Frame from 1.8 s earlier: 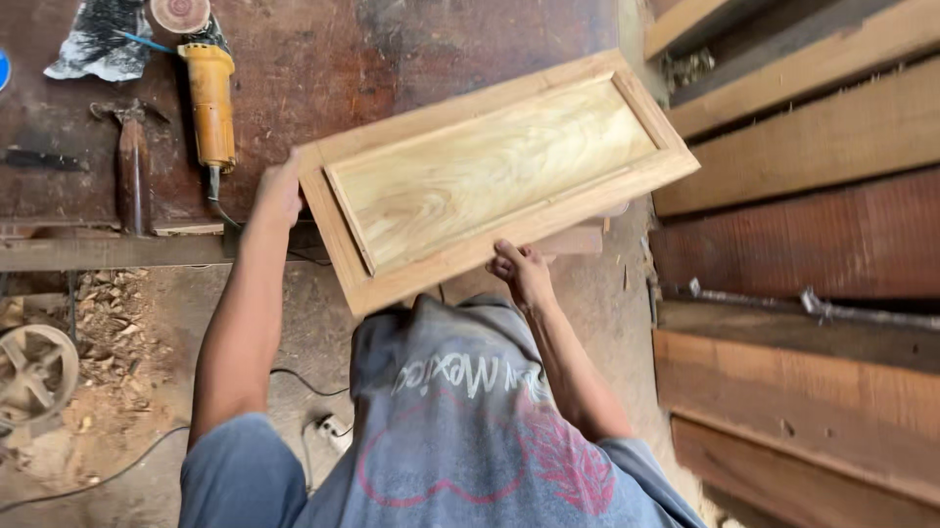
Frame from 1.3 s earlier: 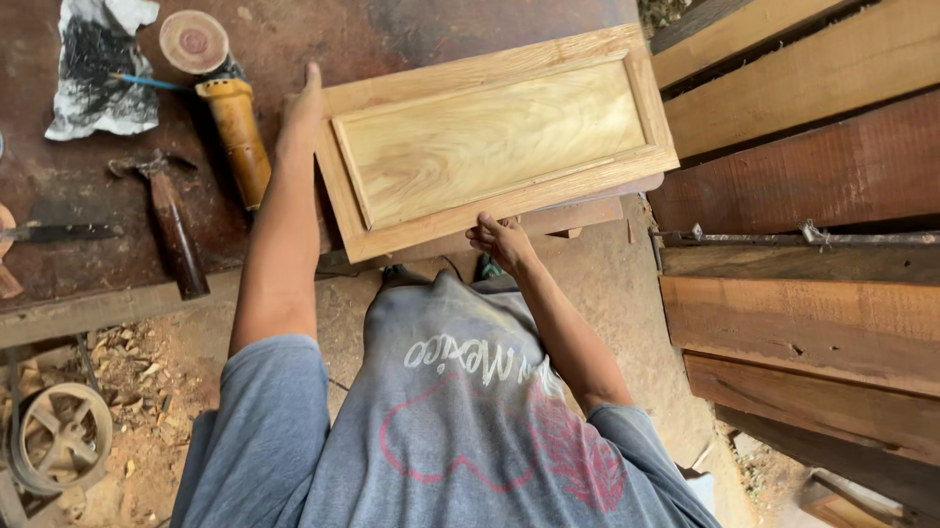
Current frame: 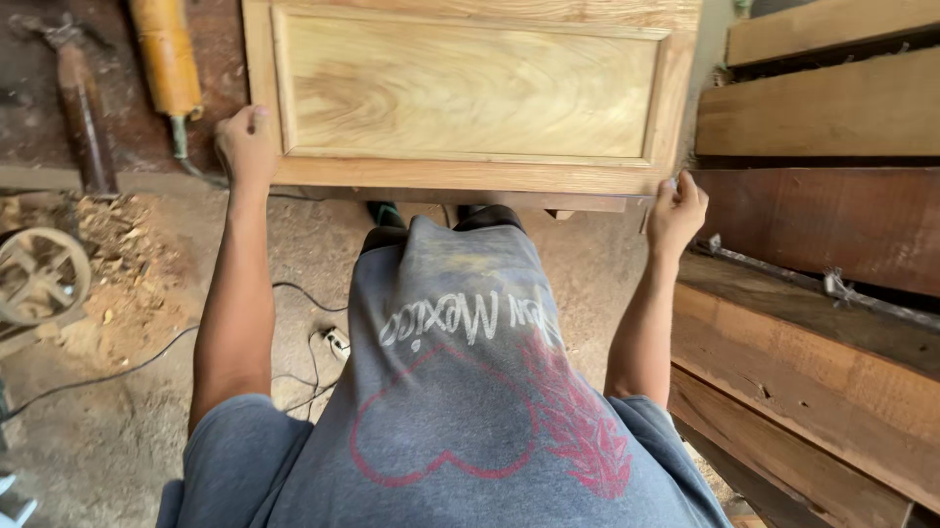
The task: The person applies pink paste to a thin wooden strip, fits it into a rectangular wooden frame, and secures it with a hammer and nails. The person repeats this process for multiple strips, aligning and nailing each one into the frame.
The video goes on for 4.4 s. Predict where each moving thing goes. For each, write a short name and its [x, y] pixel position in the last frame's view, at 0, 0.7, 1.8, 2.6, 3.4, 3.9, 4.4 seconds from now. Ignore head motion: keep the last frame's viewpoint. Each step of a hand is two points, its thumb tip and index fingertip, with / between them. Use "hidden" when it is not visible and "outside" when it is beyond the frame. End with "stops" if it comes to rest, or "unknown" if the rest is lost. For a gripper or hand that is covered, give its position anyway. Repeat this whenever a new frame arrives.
thin wooden strip: [467, 158] [475, 151] [268, 247] [20, 301] outside outside outside
left hand: [264, 103]/[264, 106] [426, 155]/[433, 144] [283, 359]/[265, 356] [104, 428]/[114, 410] outside outside outside
right hand: [668, 182]/[683, 173] [620, 155]/[620, 144] [282, 185]/[273, 139] outside outside outside outside

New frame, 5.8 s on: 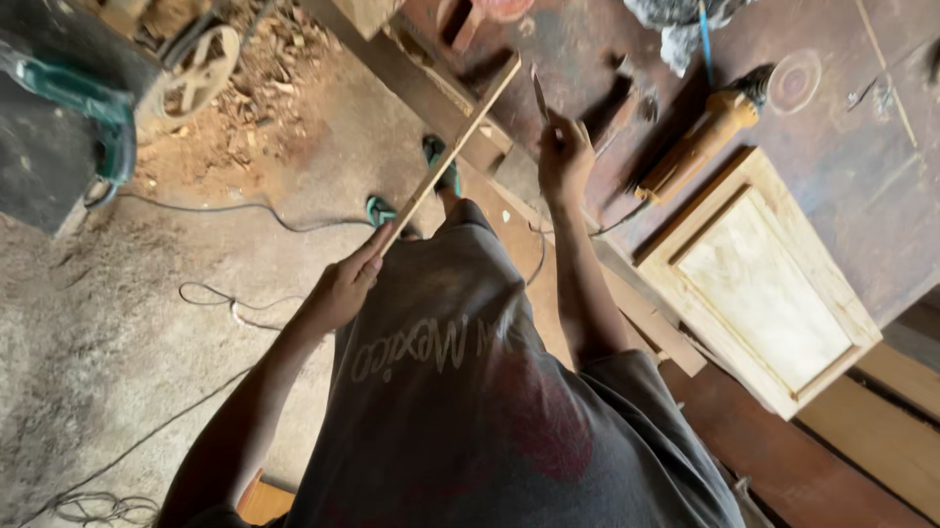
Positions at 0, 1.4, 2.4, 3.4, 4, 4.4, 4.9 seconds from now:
thin wooden strip: [442, 164] [439, 171] [435, 178] stops
narrow metal putty knife: [542, 103] [543, 89] [536, 126] [510, 131] [507, 137] [533, 104] [504, 163]
right hand: [551, 130]/[549, 117] [550, 101]/[542, 98] [539, 138]/[525, 130] [515, 158]/[504, 147] [512, 163]/[504, 160] [537, 122]/[526, 114] [518, 161]/[505, 158]

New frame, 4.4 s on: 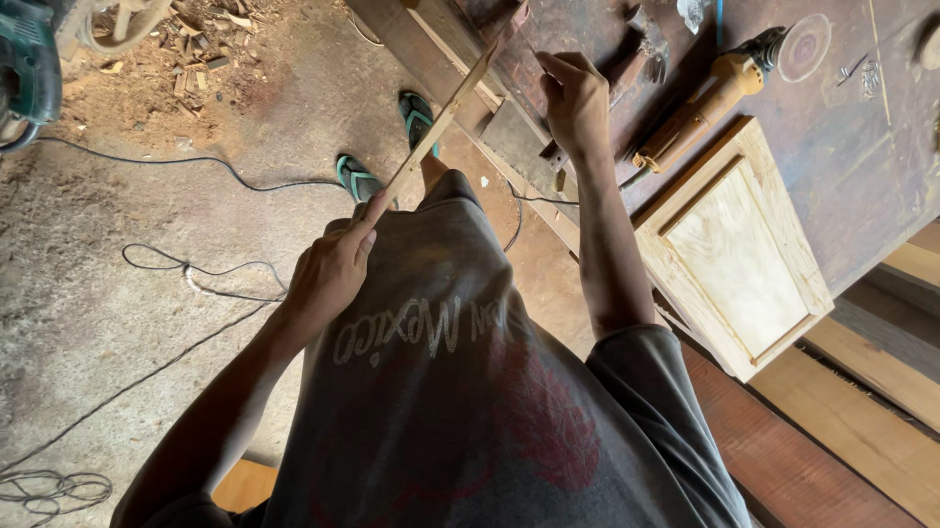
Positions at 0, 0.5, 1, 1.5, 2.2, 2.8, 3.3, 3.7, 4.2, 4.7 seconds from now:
thin wooden strip: [436, 132] [434, 132] [396, 96] outside outside [427, 150] [414, 175] [421, 173] stops
narrow metal putty knife: [536, 56] [503, 117] [510, 23] outside outside [600, 85] [539, 54] [546, 68] [527, 81] [534, 70]
left hand: [376, 236]/[379, 188] [370, 232]/[378, 186] [326, 234]/[323, 190] [433, 20]/outside [436, 13]/outside [396, 209]/[397, 157] [399, 211]/[407, 170] [410, 212]/[414, 167] stops
right hand: [548, 75]/[537, 65] [527, 117]/[513, 113] outside outside outside [591, 120]/[601, 102] [547, 86]/[548, 64] [562, 94]/[553, 75] [554, 96]/[538, 85] [548, 98]/[540, 81]

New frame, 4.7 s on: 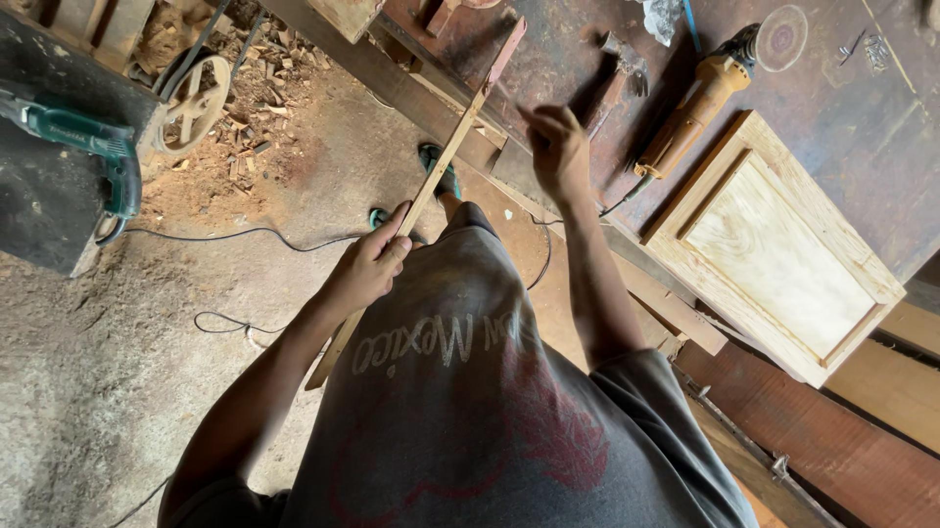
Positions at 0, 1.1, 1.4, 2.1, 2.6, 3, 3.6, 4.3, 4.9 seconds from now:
narrow metal putty knife: [513, 100] [513, 104] [513, 104] [493, 142] [488, 142] [489, 162] [479, 138] [473, 158] [485, 139]
right hand: [530, 121]/[519, 108] [527, 124]/[520, 115] [529, 110]/[514, 109] [511, 167]/[507, 157] [511, 164]/[502, 151] [506, 183]/[497, 168] [492, 164]/[486, 153] [499, 179]/[486, 171] [504, 157]/[488, 146]

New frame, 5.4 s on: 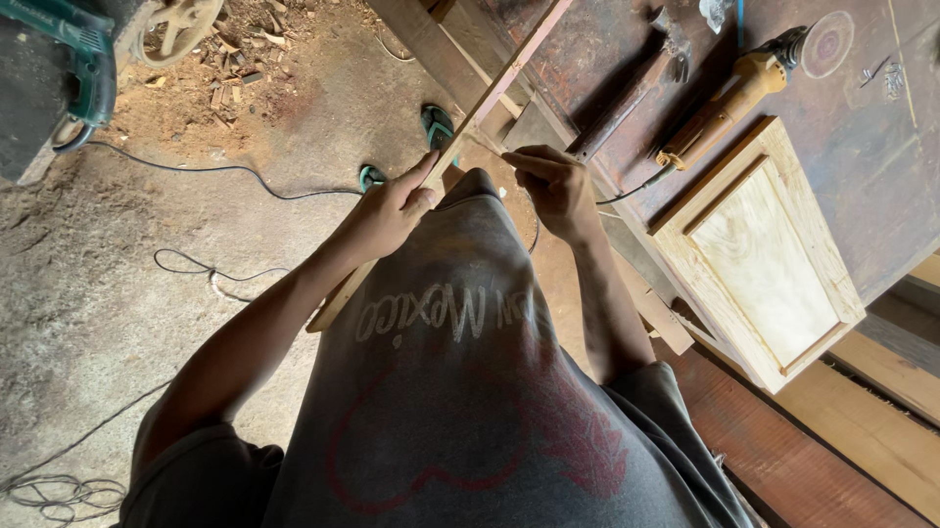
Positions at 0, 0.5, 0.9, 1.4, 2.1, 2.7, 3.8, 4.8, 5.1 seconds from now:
thin wooden strip: [451, 148] outside outside outside [516, 124] [499, 145] [514, 143] [509, 135] [507, 135]
narrow metal putty knife: [492, 148] outside outside outside [529, 190] [563, 149] [591, 85] [569, 106] [547, 136]
left hand: [431, 195]/[430, 152] [427, 69]/[423, 70] [484, 3]/outside outside [456, 187]/[471, 167] [435, 197]/[460, 195] [446, 208]/[470, 180] [438, 201]/[462, 172] [436, 201]/[459, 171]
right hand: [524, 169]/[506, 159] outside outside outside [527, 217]/[523, 212] [561, 177]/[564, 159] [603, 105]/[598, 89] [587, 128]/[581, 113] [574, 151]/[560, 144]

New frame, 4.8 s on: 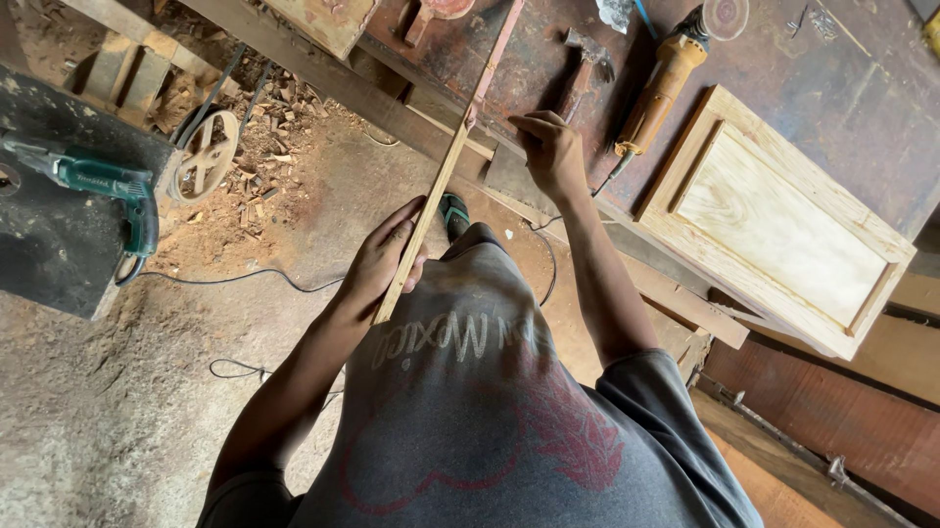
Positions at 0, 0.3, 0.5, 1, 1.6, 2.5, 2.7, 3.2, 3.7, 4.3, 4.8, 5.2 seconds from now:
narrow metal putty knife: [501, 119] [487, 147] [489, 141] [495, 131] [477, 182] [460, 186] [468, 195] [473, 150] [458, 191] [461, 180] [444, 210] [458, 184]
right hand: [523, 132]/[513, 121] [515, 153]/[500, 150] [507, 168]/[496, 157] [513, 148]/[504, 135] [490, 202]/[481, 192] [472, 214]/[468, 198] [495, 216]/[486, 204] [499, 171]/[481, 155] [477, 215]/[464, 201] [484, 195]/[469, 186] [462, 237]/[450, 225] [488, 202]/[472, 189]

